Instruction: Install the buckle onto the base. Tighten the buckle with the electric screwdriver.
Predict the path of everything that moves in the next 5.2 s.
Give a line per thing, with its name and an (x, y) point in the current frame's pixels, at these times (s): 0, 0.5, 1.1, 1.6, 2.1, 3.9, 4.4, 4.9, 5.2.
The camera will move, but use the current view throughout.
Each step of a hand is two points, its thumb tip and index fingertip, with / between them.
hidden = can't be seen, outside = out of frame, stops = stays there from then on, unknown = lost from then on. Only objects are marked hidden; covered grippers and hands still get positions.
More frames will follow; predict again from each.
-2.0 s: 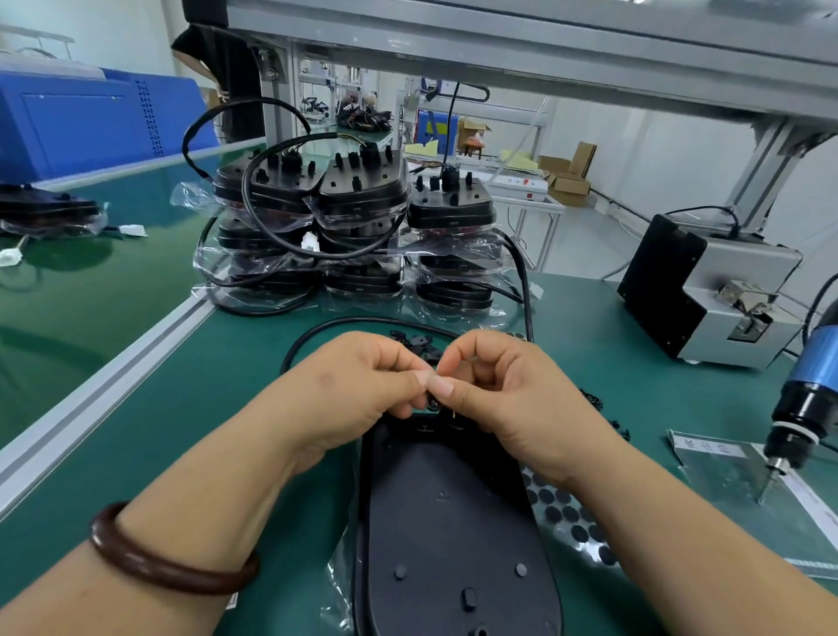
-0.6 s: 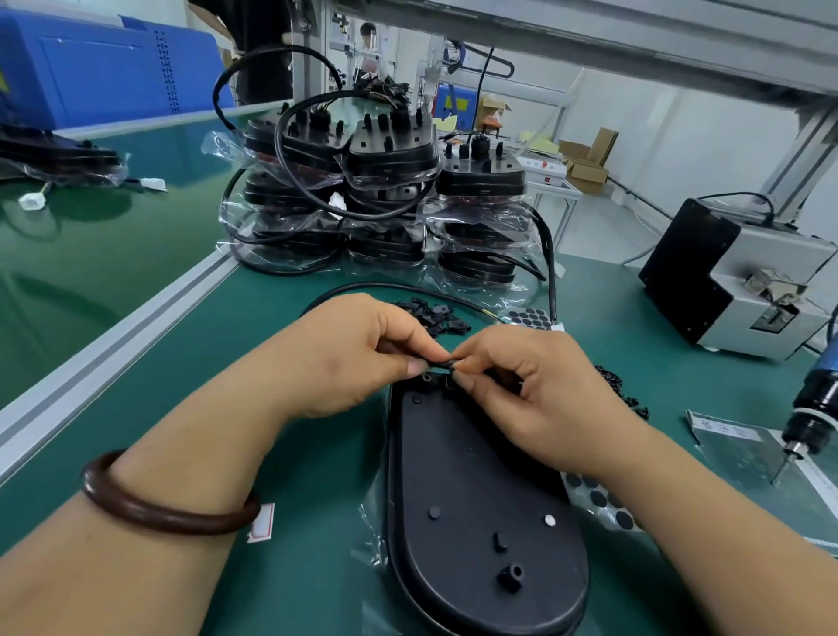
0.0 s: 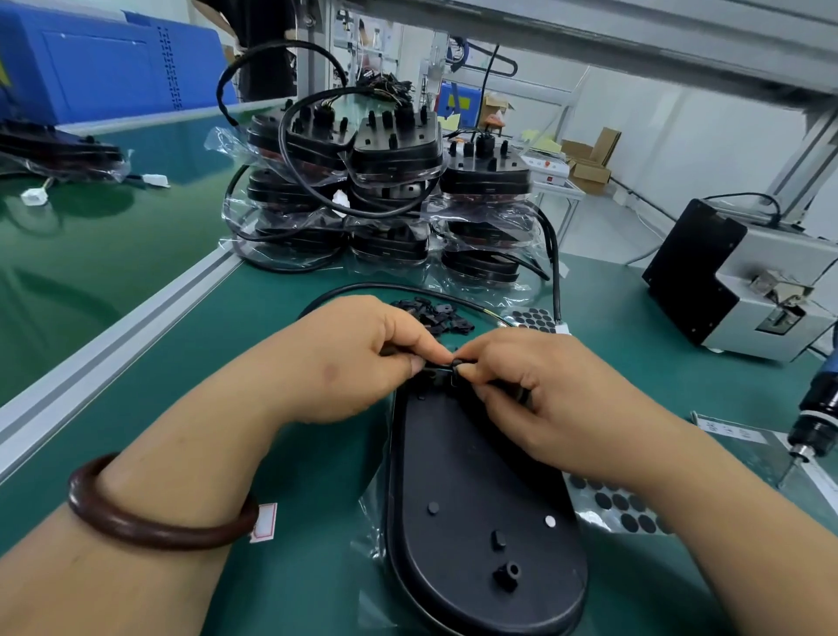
blue and black electric screwdriver: (822, 400) (822, 400) (822, 400) (822, 400) (822, 400) outside outside outside (764, 190)
small black buckle: (448, 366) (453, 368) (459, 377) (462, 374) (465, 371) hidden hidden (444, 374) (475, 370)
black cable with white connector: (343, 288) (329, 291) (333, 291) (340, 285) (359, 276) hidden hidden (385, 279) (391, 269)
left hand: (427, 363)/(465, 365) (454, 396)/(480, 359) (471, 400)/(489, 364) (469, 392)/(474, 376) (476, 387)/(476, 371) unknown
right hand: (476, 382)/(473, 389) (463, 381)/(469, 388) (477, 349)/(479, 352) (442, 350)/(464, 370) (519, 279)/(518, 310) outside/(815, 342) outside outside/(765, 224) (748, 165)/(695, 167)

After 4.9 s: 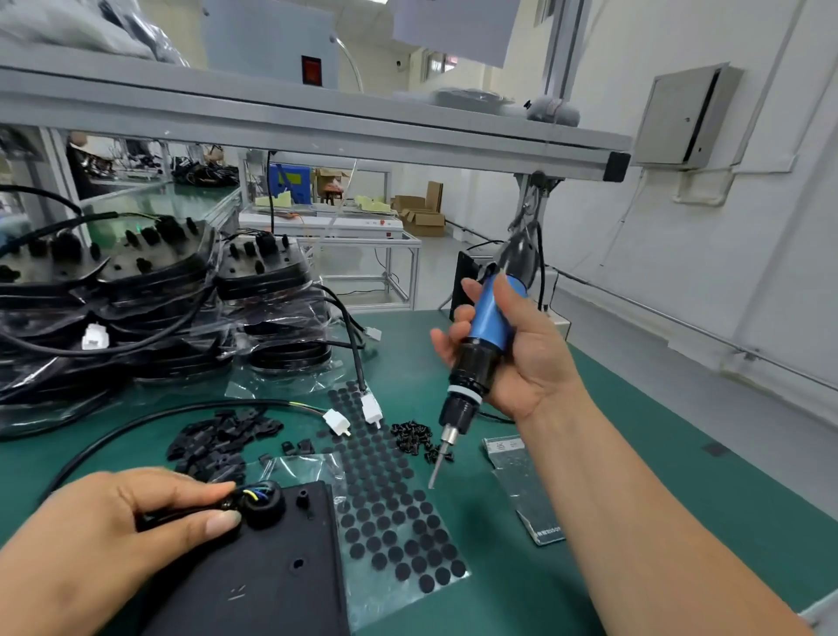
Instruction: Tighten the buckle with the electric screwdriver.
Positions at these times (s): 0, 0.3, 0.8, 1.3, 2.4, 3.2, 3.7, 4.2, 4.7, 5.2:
blue and black electric screwdriver: (492, 321) (400, 291) (316, 277) (267, 293) (259, 301) (199, 292) (200, 293) (197, 305) stops
small black buckle: (228, 502) (229, 502) (249, 502) (252, 500) (250, 499) (249, 501) (249, 503) (249, 504) stops
black cable with white connector: (124, 428) (96, 437) (88, 442) (73, 455) (65, 459) (63, 458) (64, 457) (65, 457) (62, 459) (69, 457)
left hand: (212, 535)/(214, 492) (234, 536)/(245, 488) (260, 518)/(256, 496) (260, 516)/(257, 481) (259, 511)/(257, 489) (259, 511)/(258, 486) (262, 518)/(258, 485) (262, 520)/(258, 487) (260, 526)/(254, 504) (261, 526)/(262, 488)
right hand: (492, 277)/(461, 286) (403, 262)/(380, 263) (293, 261)/(296, 221) (214, 274)/(252, 231) (212, 277)/(249, 236) (144, 301)/(169, 225) (150, 307)/(164, 223) (157, 320)/(168, 270) (161, 323)/(157, 265) (158, 329)/(164, 279)

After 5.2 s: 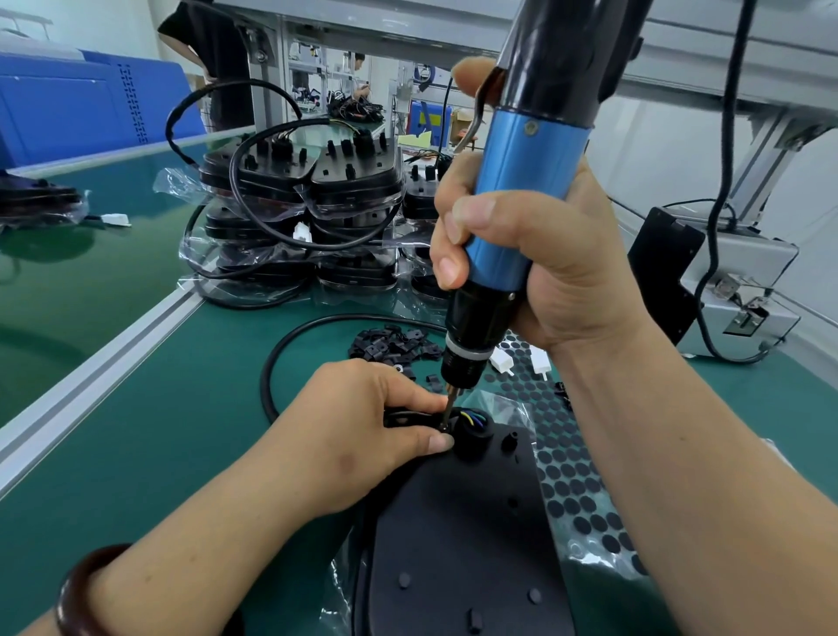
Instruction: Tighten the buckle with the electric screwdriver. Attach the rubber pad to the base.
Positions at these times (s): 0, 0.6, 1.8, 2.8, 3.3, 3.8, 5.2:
blue and black electric screwdriver: (524, 184) (528, 190) (763, 306) (786, 314) (799, 332) outside outside
black cable with white connector: (296, 330) (299, 331) (347, 305) stops
left hand: (455, 440)/(460, 405) (455, 440)/(460, 400) (670, 357)/(642, 317) (533, 308)/(557, 282) (434, 347)/(459, 348) (437, 324)/(463, 304) (475, 330)/(454, 336)
right hand: (449, 212)/(458, 159) (444, 223)/(431, 126) (713, 274)/(711, 262) (748, 265)/(723, 275) (779, 257)/(750, 284) (782, 252)/(825, 230) (519, 376)/(497, 363)

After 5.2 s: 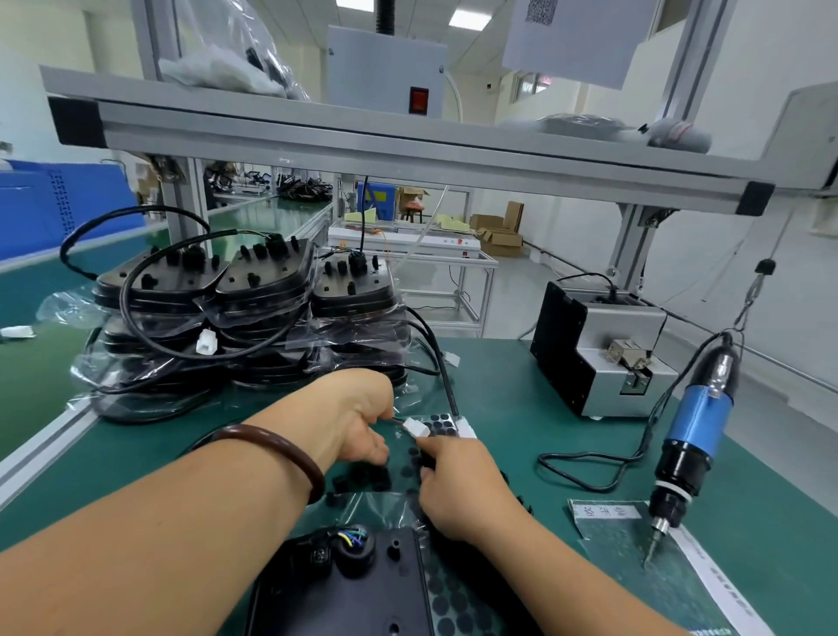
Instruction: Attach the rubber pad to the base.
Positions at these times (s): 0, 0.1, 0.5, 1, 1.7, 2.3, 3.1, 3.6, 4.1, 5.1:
round black rubber pad: hidden hidden hidden hidden (409, 444) (411, 443) (420, 430) (412, 416) (409, 423) (405, 426)
left hand: (383, 421)/(369, 426) (390, 426)/(375, 428) (401, 452)/(409, 434) (401, 466)/(395, 402) (401, 454)/(389, 400) (405, 452)/(386, 396) (384, 444)/(393, 393) (371, 423)/(375, 388) (379, 425)/(393, 396) (339, 423)/(358, 393)
right hand: (428, 465)/(411, 452) (427, 465)/(412, 445) (419, 456)/(419, 445) (419, 454)/(413, 465) (415, 439)/(410, 453) (415, 441)/(407, 458) (421, 428)/(413, 442) (421, 418)/(410, 423) (416, 413)/(400, 423) (402, 428)/(404, 439)

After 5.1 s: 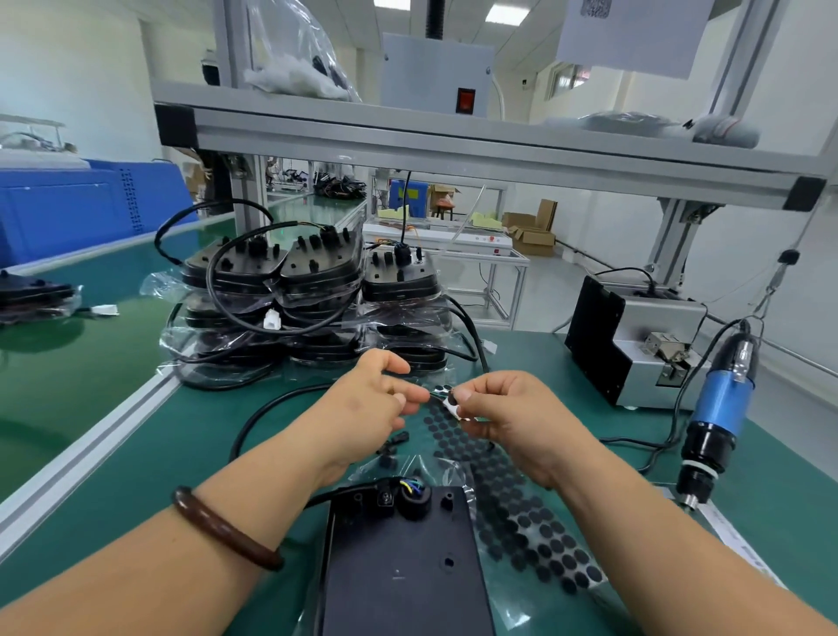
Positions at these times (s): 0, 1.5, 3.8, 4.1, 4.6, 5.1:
round black rubber pad: (452, 397) (448, 556) stops
left hand: (393, 392)/(410, 367) (394, 554)/(390, 544) (387, 575)/(415, 606) (375, 584)/(392, 574) (396, 574)/(412, 569) (394, 580)/(413, 597)
right hand: (449, 399)/(451, 408) (448, 548)/(461, 569) (453, 545)/(465, 563) (447, 542)/(464, 574) (447, 542)/(462, 568) (445, 545)/(459, 579)

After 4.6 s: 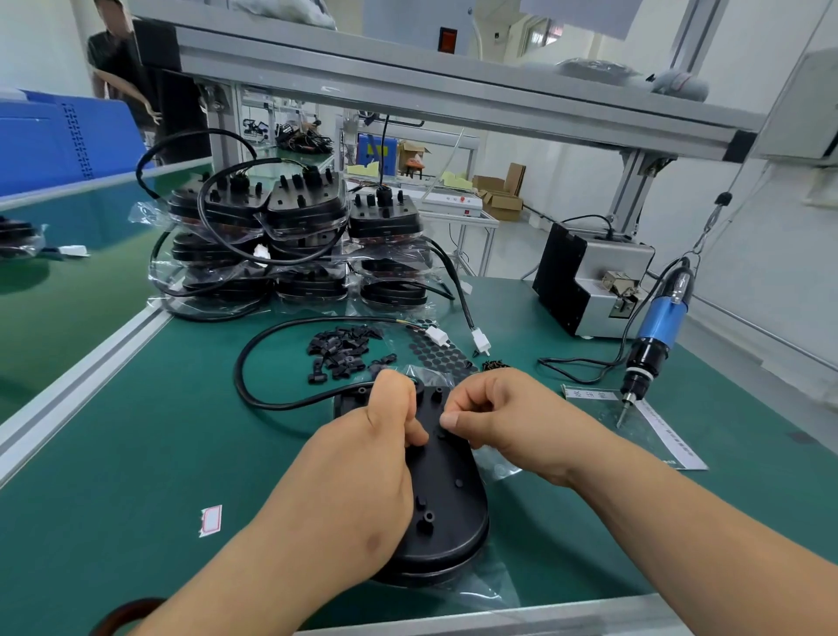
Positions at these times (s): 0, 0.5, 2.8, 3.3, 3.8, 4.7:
black cable with white connector: (262, 334) (262, 334) (262, 334) (262, 334) (262, 334) (245, 274)
left hand: (404, 427)/(420, 414) (402, 433)/(422, 432) unknown
right hand: (438, 421)/(452, 434) (437, 422)/(451, 440) (473, 360)/(470, 410) (472, 433)/(426, 417) (459, 460)/(446, 474) (458, 449)/(426, 437)

